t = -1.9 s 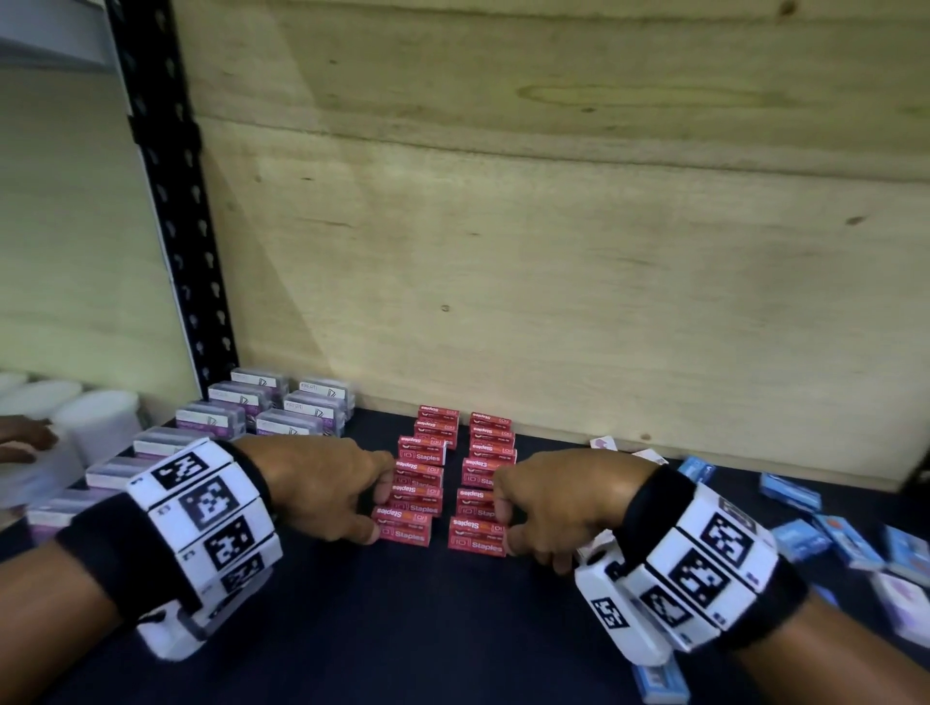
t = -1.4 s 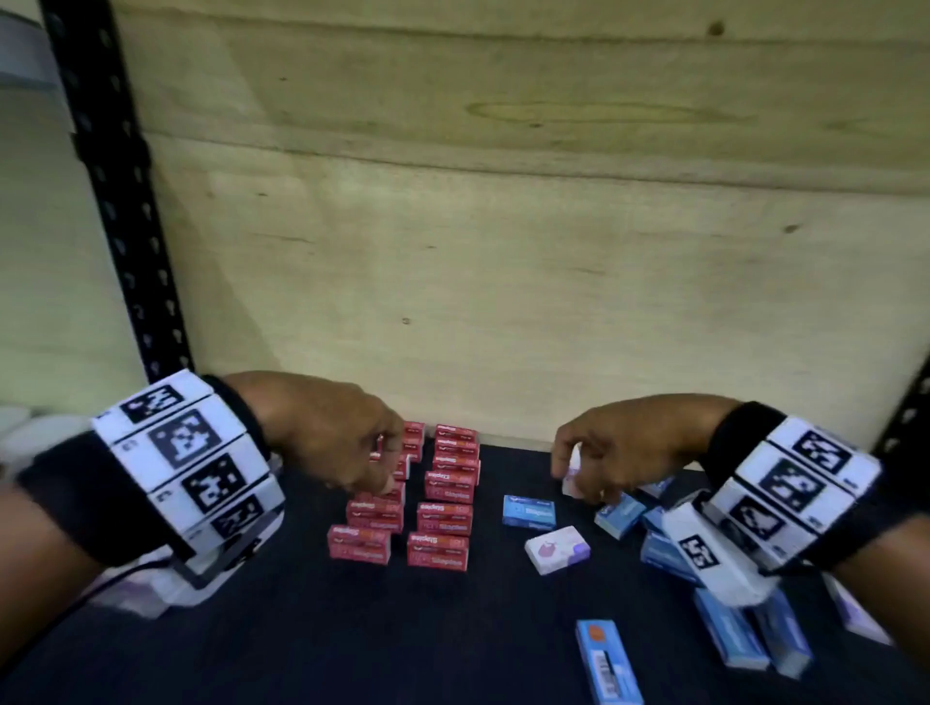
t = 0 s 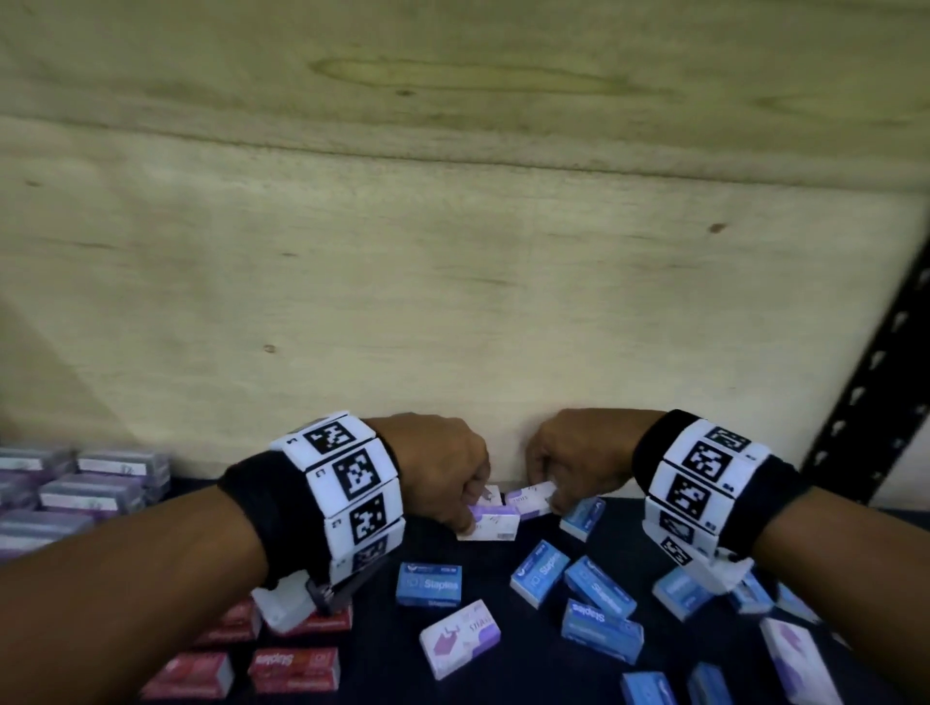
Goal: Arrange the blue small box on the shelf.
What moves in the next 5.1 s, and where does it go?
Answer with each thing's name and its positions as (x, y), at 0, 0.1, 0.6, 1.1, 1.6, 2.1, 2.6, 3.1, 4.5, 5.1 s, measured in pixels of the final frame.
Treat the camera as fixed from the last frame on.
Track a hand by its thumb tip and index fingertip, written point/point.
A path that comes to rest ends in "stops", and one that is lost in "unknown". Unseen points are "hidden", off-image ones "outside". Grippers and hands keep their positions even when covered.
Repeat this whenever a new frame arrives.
white and purple small box: (490, 525) (497, 532) outside outside outside stops
white and purple small box: (532, 500) (550, 492) (881, 658) outside stops
white and purple small box: (490, 496) (490, 496) (490, 496) (490, 496) (490, 496) (490, 496) (485, 509) (457, 515) outside outside
white and purple small box: (459, 638) (459, 638) (459, 638) (459, 638) (459, 638) (459, 638) (459, 638) (459, 635) (924, 685) outside
left hand: (481, 522)/(475, 501) (489, 534)/(479, 511) outside outside outside/(752, 666) (488, 512)/(497, 481) (490, 523)/(502, 489) (453, 541)/(448, 500) outside outside
right hand: (550, 511)/(537, 490) (566, 503)/(559, 477) outside/(901, 645) outside outside/(927, 661) (604, 553)/(596, 518) (519, 602)/(499, 558) (490, 646)/(456, 589) outside outside

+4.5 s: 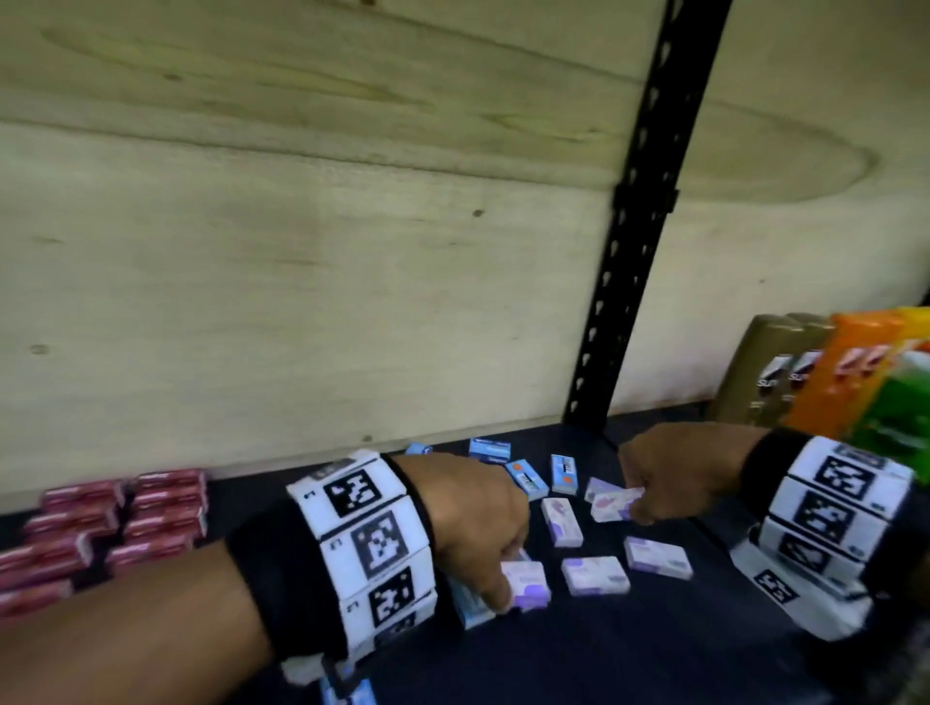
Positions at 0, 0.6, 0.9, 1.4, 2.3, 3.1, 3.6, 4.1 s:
white and purple small box: (525, 584) (575, 623) (568, 620) stops
white and purple small box: (616, 504) (636, 526) (640, 530) hidden hidden hidden hidden hidden
blue staple box: (263, 547) (263, 547) (263, 547) (269, 552) (303, 490) (306, 475) (320, 469) (332, 463)
blue staple box: (417, 449) (417, 449) (417, 449) (417, 449) (396, 465) (385, 468) (384, 456) (383, 455)
left hand: (516, 594)/(497, 557) (581, 650)/(543, 599) (558, 609)/(521, 576) (287, 529)/(284, 511) (292, 493)/(300, 474) (291, 469)/(290, 458) unknown
right hand: (629, 518)/(665, 502) (637, 525)/(664, 515) (578, 510)/(591, 489) (459, 478)/(452, 460) (391, 475)/(373, 473) (403, 470)/(409, 459) (403, 452)/(404, 451) (402, 450)/(404, 448)

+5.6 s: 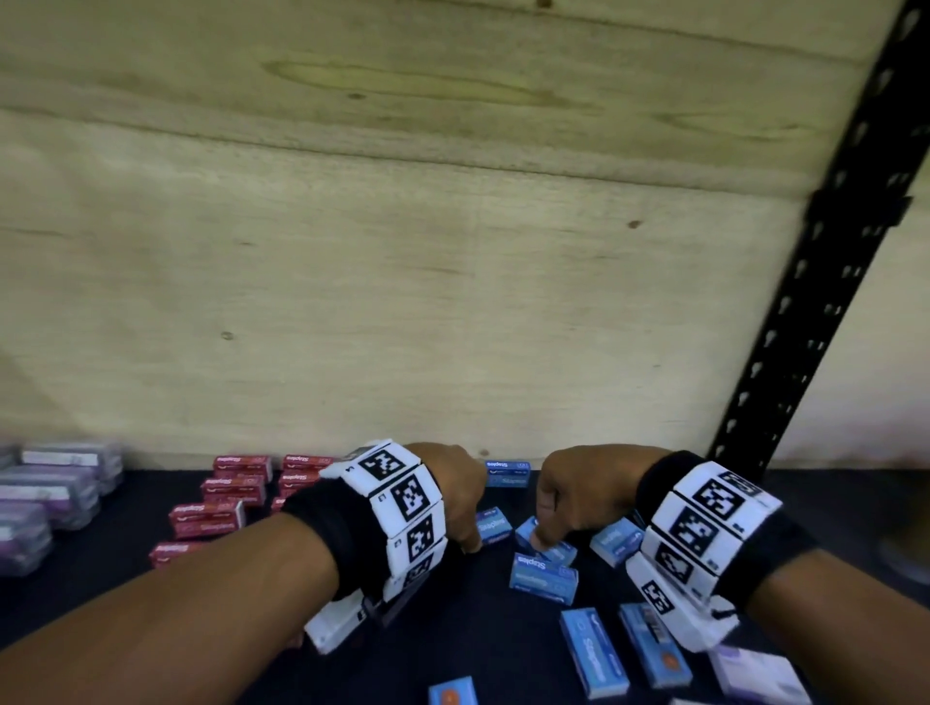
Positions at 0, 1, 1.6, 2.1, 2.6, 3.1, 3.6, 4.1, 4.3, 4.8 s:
blue staple box: (491, 526) (447, 514) (451, 504) (461, 504) (450, 502) (449, 504) hidden hidden hidden hidden
blue staple box: (545, 542) (527, 507) (514, 496) (504, 501) (506, 496) (510, 498) stops
blue staple box: (543, 579) (543, 579) (543, 579) (543, 579) (543, 579) (543, 579) (543, 579) (536, 581) (499, 566) (483, 559)
blue staple box: (616, 541) (616, 541) (616, 541) (616, 541) (616, 541) (616, 541) (616, 541) (610, 539) (588, 540) (576, 514)
left hand: (480, 540)/(445, 520) (428, 510)/(417, 492) (433, 498)/(432, 479) (443, 500)/(447, 484) (432, 494)/(424, 482) (432, 507)/(415, 483) (522, 532)/(506, 514) (523, 564)/(533, 553) (488, 555)/(508, 539) (484, 537)/(541, 534)
right hand: (528, 546)/(556, 536) (535, 508)/(538, 490) (525, 500)/(529, 483) (510, 502)/(513, 486) (514, 498)/(517, 483) (523, 506)/(523, 477) (636, 538)/(610, 513) (628, 557)/(615, 521) (605, 559)/(593, 518) (585, 517)/(571, 502)

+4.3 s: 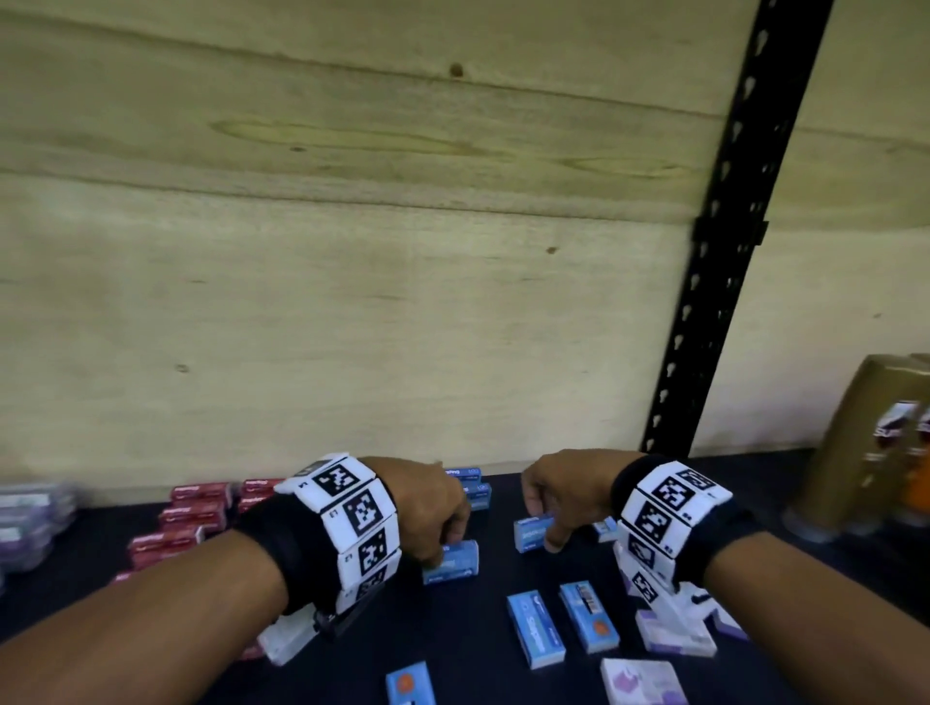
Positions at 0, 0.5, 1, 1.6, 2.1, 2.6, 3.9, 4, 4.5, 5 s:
blue staple box: (452, 563) (436, 557) (416, 553) (411, 538) (410, 536) (413, 538) (423, 541) stops
blue staple box: (533, 532) (521, 509) (489, 530) (487, 526) (474, 524) (478, 526) (468, 541) stops
blue staple box: (410, 685) (410, 685) (410, 685) (410, 685) (410, 685) (410, 685) (410, 685) (410, 685) (432, 624) (416, 604)
blue staple box: (535, 628) (535, 628) (535, 628) (535, 628) (535, 628) (535, 628) (535, 628) (528, 628) (514, 587) (501, 578)
left hand: (441, 552)/(460, 537) (435, 536)/(488, 529) (405, 543)/(413, 519) (395, 521)/(392, 523) (388, 522)/(395, 510) (401, 533)/(397, 519) (370, 701)/(439, 641) outside/(439, 659) (415, 635)/(414, 615) (407, 603)/(407, 589)
right hand: (549, 548)/(538, 513) (530, 512)/(517, 500) (496, 540)/(489, 519) (510, 529)/(506, 508) (498, 526)/(496, 505) (502, 531)/(500, 509) (536, 666)/(514, 605) (541, 677)/(516, 608) (542, 632)/(495, 574) (521, 585)/(461, 566)

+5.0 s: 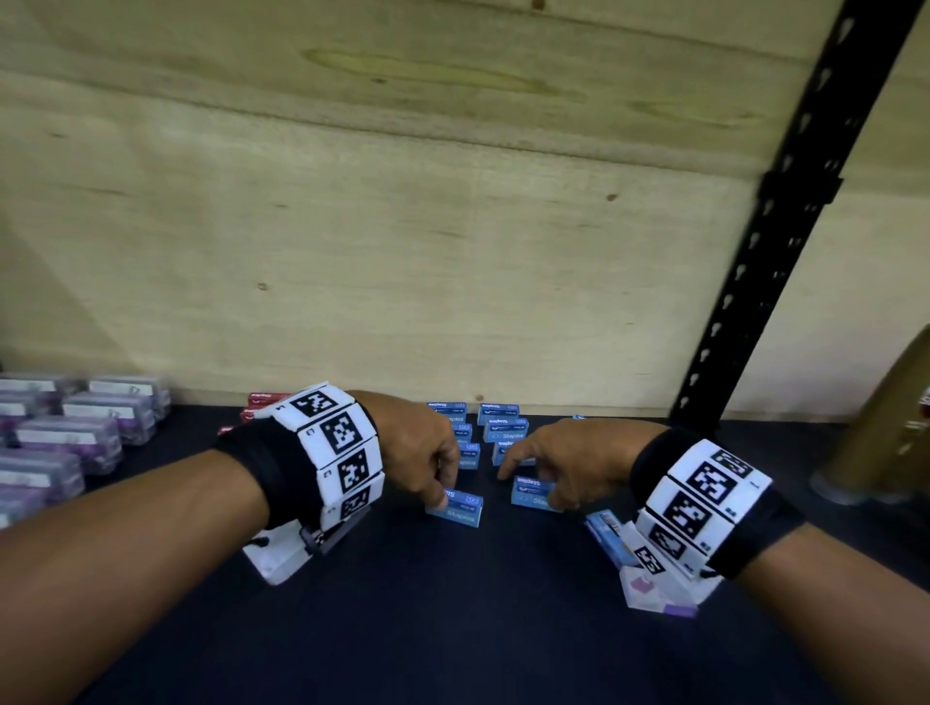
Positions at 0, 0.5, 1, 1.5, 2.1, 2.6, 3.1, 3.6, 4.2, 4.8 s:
blue staple box: (458, 507) (457, 491) (460, 484) (463, 477) hidden hidden hidden hidden (461, 476) (461, 476)
blue staple box: (535, 494) (533, 491) (520, 482) (520, 478) hidden hidden hidden (524, 477) stops
blue staple box: (609, 538) (609, 538) (609, 538) (609, 538) (609, 538) (615, 539) (594, 535) (507, 524) (453, 518) (461, 512)
blue staple box: hidden hidden hidden hidden (666, 461) (664, 462) (651, 462) (607, 492) (548, 509) (539, 508)
left hand: (454, 500)/(452, 492) (430, 471)/(430, 475) unknown
right hand: (553, 501)/(498, 482) (549, 494)/(543, 477) (537, 480)/(531, 467) (538, 484)/(534, 458) (684, 472)/(671, 453) (678, 486)/(652, 440) (646, 454)/(656, 457) (572, 478)/(611, 484) (552, 511)/(553, 498) (559, 515)/(551, 497)

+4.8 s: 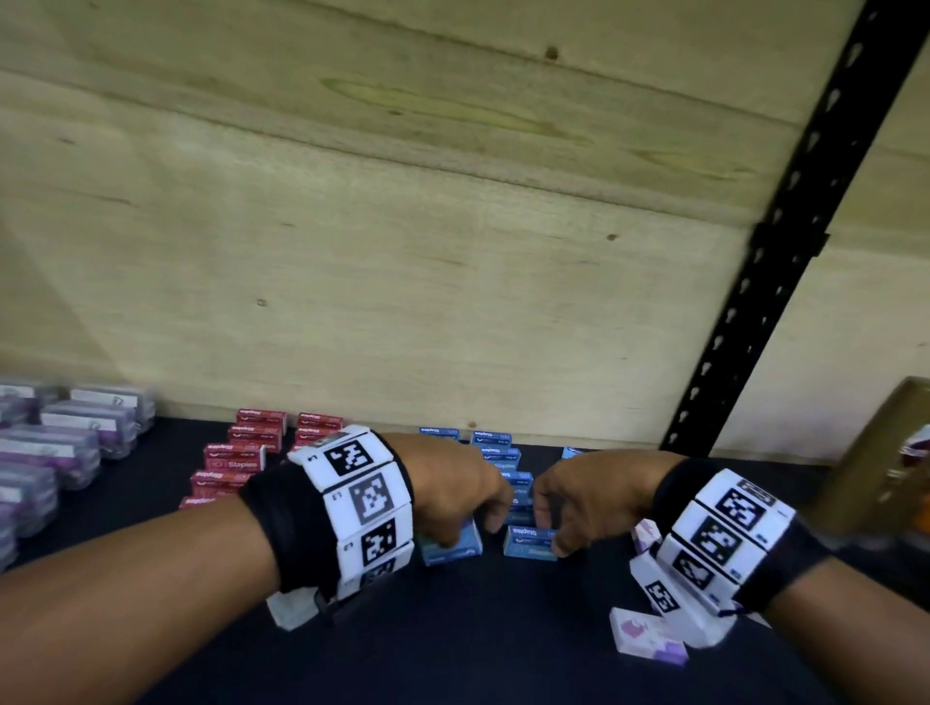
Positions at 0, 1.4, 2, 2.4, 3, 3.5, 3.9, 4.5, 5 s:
blue staple box: (583, 459) (583, 459) (576, 459) (620, 457) (684, 481) (687, 488) (685, 489) (685, 491) (620, 480)
blue staple box: (616, 496) (616, 496) (616, 496) (616, 496) (616, 496) (616, 496) (624, 498) (610, 472) (559, 471)
left hand: (456, 532)/(500, 523) (444, 539)/(429, 507) (448, 528)/(439, 496) (505, 480)/(492, 466) (601, 469)/(607, 464) (605, 485)/(633, 473) (614, 493)/(617, 476) (608, 456)/(599, 459) (561, 457)/(545, 459)
right hand: (550, 551)/(543, 532) (580, 473)/(573, 469) (588, 467)/(588, 456) (633, 471)/(632, 456) (701, 496)/(703, 492) (710, 504)/(701, 493) (706, 505)/(701, 496) (699, 498)/(694, 489) (633, 492)/(629, 474)

